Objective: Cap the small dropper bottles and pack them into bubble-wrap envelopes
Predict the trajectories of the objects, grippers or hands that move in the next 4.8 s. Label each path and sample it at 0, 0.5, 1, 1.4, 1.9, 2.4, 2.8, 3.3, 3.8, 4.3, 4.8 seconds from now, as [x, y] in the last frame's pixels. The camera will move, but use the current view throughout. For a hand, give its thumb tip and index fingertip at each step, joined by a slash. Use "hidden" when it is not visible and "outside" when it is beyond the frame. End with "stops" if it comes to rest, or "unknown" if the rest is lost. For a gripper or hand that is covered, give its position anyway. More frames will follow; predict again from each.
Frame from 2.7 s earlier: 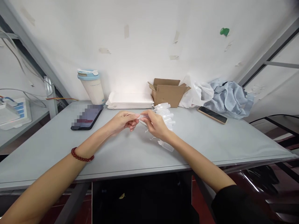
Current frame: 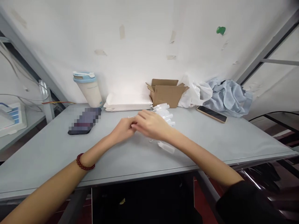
small clear dropper bottle: hidden [143, 122] [146, 117] [148, 115] [148, 114] [147, 116] stops
right hand: [133, 127]/[136, 128] [144, 120]/[141, 122] [148, 112]/[153, 122] [149, 109]/[155, 120] [147, 111]/[147, 118] [146, 113]/[147, 121] [146, 113]/[147, 121] [146, 113]/[147, 121] stops

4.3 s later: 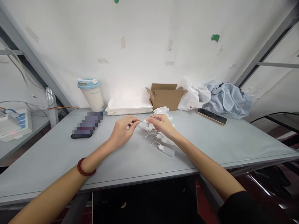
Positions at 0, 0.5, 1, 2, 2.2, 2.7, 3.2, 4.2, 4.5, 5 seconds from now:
small clear dropper bottle: [147, 121] [147, 121] [147, 122] [145, 126] [146, 123] [145, 126] [145, 124] [128, 125] hidden hidden
left hand: [139, 122]/[141, 123] [141, 120]/[140, 123] [141, 122]/[141, 125] [142, 124]/[141, 127] [141, 124]/[140, 123] [141, 127]/[141, 129] [138, 124]/[138, 127] [129, 120]/[129, 121] [139, 123]/[141, 125] [144, 125]/[145, 120]
right hand: [146, 118]/[150, 125] [147, 117]/[150, 125] [146, 119]/[148, 126] [145, 122]/[149, 129] [145, 120]/[148, 126] [144, 123]/[149, 130] [143, 124]/[145, 122] [150, 120]/[142, 117] [153, 118]/[145, 113] [149, 119]/[146, 118]

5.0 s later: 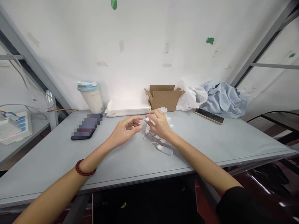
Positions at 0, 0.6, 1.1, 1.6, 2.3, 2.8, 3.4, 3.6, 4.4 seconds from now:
small clear dropper bottle: [151, 121] [148, 124] [147, 125] [147, 125] [148, 125] [148, 125] [148, 125] [147, 126] [146, 132]
left hand: [142, 126]/[143, 120] [141, 121]/[141, 124] [141, 123]/[142, 125] [141, 123]/[142, 124] [141, 123]/[142, 124] [141, 123]/[141, 127] [140, 123]/[142, 125] [141, 124]/[142, 126] [141, 131]/[143, 136]
right hand: [147, 120]/[145, 119] [147, 126]/[147, 128] [147, 127]/[149, 129] [147, 127]/[149, 129] [147, 127]/[147, 130] [147, 127]/[149, 129] [147, 127]/[148, 130] [147, 128]/[148, 131] [145, 134]/[148, 134]

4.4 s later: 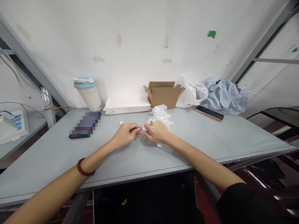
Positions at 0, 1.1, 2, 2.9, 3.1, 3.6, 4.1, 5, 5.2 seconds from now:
small clear dropper bottle: [145, 129] [144, 125] [123, 127] [120, 118] stops
small clear dropper bottle: [165, 148] [165, 148] [165, 148] [163, 147] [151, 134] [146, 127] [144, 125] stops
left hand: [140, 129]/[142, 134] [139, 123]/[137, 128] [118, 124]/[114, 128] [113, 122]/[110, 124] [113, 117]/[109, 123] [137, 118]/[136, 123] [137, 121]/[135, 126] [136, 120]/[136, 124] [135, 120]/[135, 123]
right hand: [144, 132]/[147, 131] [146, 127]/[148, 128] [147, 135]/[156, 135] [163, 152]/[167, 146] [151, 138]/[155, 136] [146, 130]/[150, 131] [147, 129]/[148, 131] [145, 128]/[144, 130] [145, 128]/[144, 129]

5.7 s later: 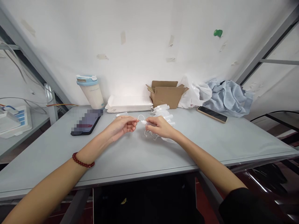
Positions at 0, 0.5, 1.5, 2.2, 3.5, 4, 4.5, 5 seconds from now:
small clear dropper bottle: [147, 123] [146, 124] [145, 126] [146, 126] [123, 121] hidden hidden hidden
left hand: [138, 119]/[138, 123] [139, 121]/[137, 125] [141, 124]/[139, 128] [142, 125]/[139, 130] [112, 123]/[110, 126] [132, 121]/[131, 126] [137, 124]/[135, 129] [137, 123]/[137, 128]
right hand: [147, 127]/[147, 129] [147, 128]/[153, 130] [145, 128]/[148, 132] [145, 129]/[150, 132] [151, 127]/[145, 129] [147, 124]/[142, 123] stops

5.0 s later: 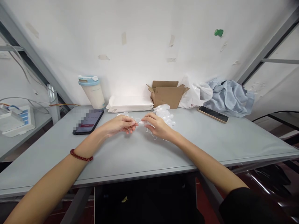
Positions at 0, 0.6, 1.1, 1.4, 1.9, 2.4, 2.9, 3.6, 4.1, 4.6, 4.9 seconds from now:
small clear dropper bottle: [144, 123] [145, 123] [145, 124] [145, 123] [145, 123] [145, 124] [144, 128] [145, 122] [146, 124] [147, 122] [135, 124]
left hand: [137, 123]/[138, 128] [138, 123]/[137, 128] [138, 123]/[137, 128] [138, 124]/[137, 128] [138, 123]/[137, 127] [139, 126]/[138, 130] [140, 130]/[138, 134] [141, 122]/[139, 127] [142, 124]/[139, 130] [142, 121]/[140, 127] [131, 125]/[127, 130]
right hand: [147, 125]/[141, 123] [146, 124]/[141, 122] [147, 124]/[142, 122] [147, 124]/[141, 123] [147, 124]/[142, 122] [147, 125]/[142, 125] [146, 129]/[141, 129] [147, 124]/[145, 121] [148, 125]/[144, 124] [149, 122]/[145, 121] [152, 123]/[149, 121]

